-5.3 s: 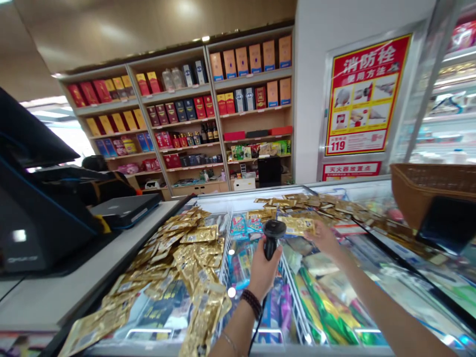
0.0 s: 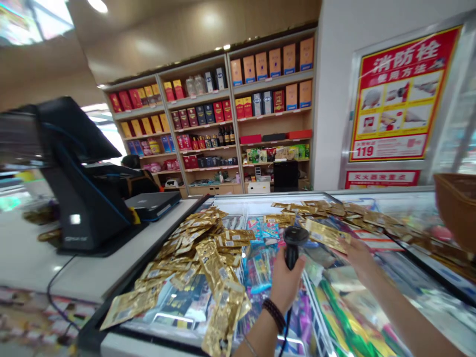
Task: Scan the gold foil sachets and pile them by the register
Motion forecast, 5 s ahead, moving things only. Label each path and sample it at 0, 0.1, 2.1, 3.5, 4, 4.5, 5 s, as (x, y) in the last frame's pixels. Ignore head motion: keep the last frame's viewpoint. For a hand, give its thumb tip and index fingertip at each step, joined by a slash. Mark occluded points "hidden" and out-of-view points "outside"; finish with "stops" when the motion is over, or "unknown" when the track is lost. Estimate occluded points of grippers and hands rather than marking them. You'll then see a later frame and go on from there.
black handheld barcode scanner: (294, 242) (283, 238) (294, 239) hidden hidden (229, 232) (265, 227)
gold foil sachet: (327, 236) (323, 236) (323, 232) (329, 232) (286, 229) (240, 233) (240, 233)
left hand: (306, 250)/(292, 250) (296, 245)/(285, 248) (310, 246)/(296, 248) unknown
right hand: (331, 235)/(336, 236) (329, 236)/(333, 235) (323, 239)/(329, 233) (336, 232)/(344, 232) (291, 228)/(298, 225) (258, 226)/(256, 226) (282, 225)/(278, 220)

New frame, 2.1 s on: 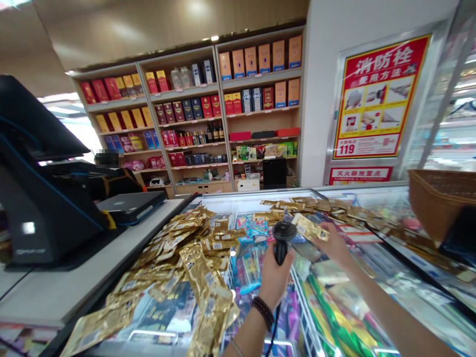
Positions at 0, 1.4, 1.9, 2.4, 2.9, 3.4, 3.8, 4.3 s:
black handheld barcode scanner: (283, 238) hidden hidden (214, 234) (253, 226) (261, 233) (270, 236) (275, 237)
gold foil sachet: (310, 229) (316, 229) (274, 229) (227, 235) stops
gold foil sachet: hidden hidden hidden hidden (274, 217) (283, 225) (296, 227) (301, 225)
right hand: (310, 235)/(316, 229) (322, 228)/(329, 228) (280, 226)/(286, 223) (247, 225)/(245, 225) (270, 223)/(267, 218) (283, 227)/(292, 233) (293, 226)/(300, 228) (307, 227)/(316, 230)

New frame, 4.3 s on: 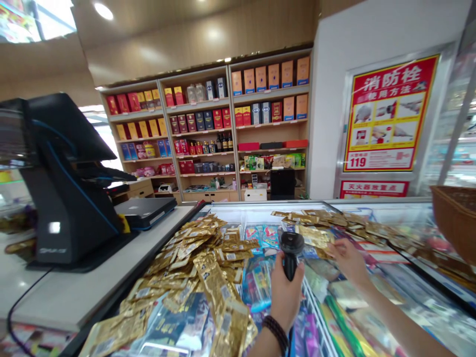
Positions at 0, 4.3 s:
black handheld barcode scanner: (291, 250) (309, 255)
left hand: (304, 258)/(291, 256) (327, 265)/(309, 270)

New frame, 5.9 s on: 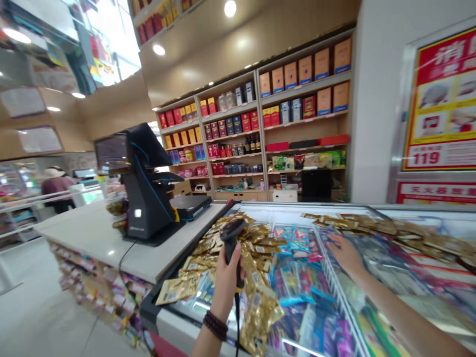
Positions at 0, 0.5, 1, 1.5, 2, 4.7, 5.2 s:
black handheld barcode scanner: (232, 235) (312, 233) (316, 242) (309, 243) (317, 246) (219, 239) (241, 234)
gold foil sachet: hidden hidden hidden hidden (357, 251) (257, 229) (258, 229)
left hand: (245, 241)/(238, 253) (326, 239)/(316, 248) (327, 253)/(319, 258) (323, 248)/(311, 255) (333, 254)/(320, 259) (228, 242)/(225, 251) (251, 238)/(245, 248)
right hand: (327, 241)/(324, 237) (439, 245)/(456, 241) unknown

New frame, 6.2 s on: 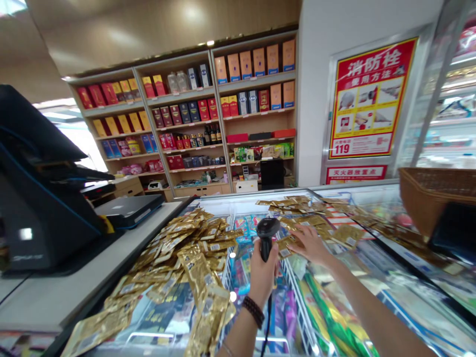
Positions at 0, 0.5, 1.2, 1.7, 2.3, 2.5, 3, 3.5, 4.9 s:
black handheld barcode scanner: (267, 234) (269, 237) (281, 244) (278, 243) (211, 241) (174, 250) (172, 257) (250, 231) (280, 243)
gold foil sachet: (292, 241) (302, 226) (301, 225) (302, 225) (261, 229) (227, 225) (205, 232) hidden hidden
left hand: (279, 240)/(271, 247) (279, 244)/(271, 252) (292, 253)/(283, 255) (290, 252)/(279, 254) (219, 244)/(217, 252) (182, 254)/(184, 261) (180, 263)/(181, 272) (261, 235)/(254, 246) (292, 254)/(283, 255)
right hand: (289, 245)/(286, 235) (301, 226)/(308, 215) (303, 227)/(311, 220) (303, 225)/(311, 219) (267, 227)/(275, 224) (234, 223)/(242, 220) (271, 226)/(270, 225) (298, 230)/(307, 231) (309, 226)/(315, 223)

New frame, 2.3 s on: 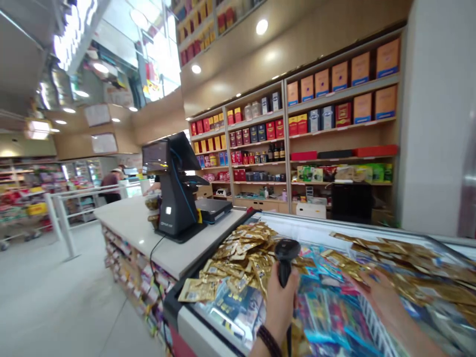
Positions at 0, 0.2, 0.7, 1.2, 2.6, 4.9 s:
black handheld barcode scanner: (286, 257) (253, 253) (253, 257) (334, 263) (379, 297) (341, 253)
gold foil sachet: (348, 267) (304, 246) (282, 246) hidden hidden hidden
gold foil sachet: hidden hidden hidden (394, 280) (412, 282) hidden
left hand: (298, 263)/(289, 271) (263, 258)/(257, 266) (263, 265)/(257, 275) (355, 273)/(338, 283) (403, 321)/(381, 316) (364, 264)/(342, 270)
right hand: (352, 268)/(363, 268) (307, 247)/(315, 247) (358, 268)/(355, 267) (408, 292)/(429, 302) (437, 296)/(453, 295) (474, 319)/outside

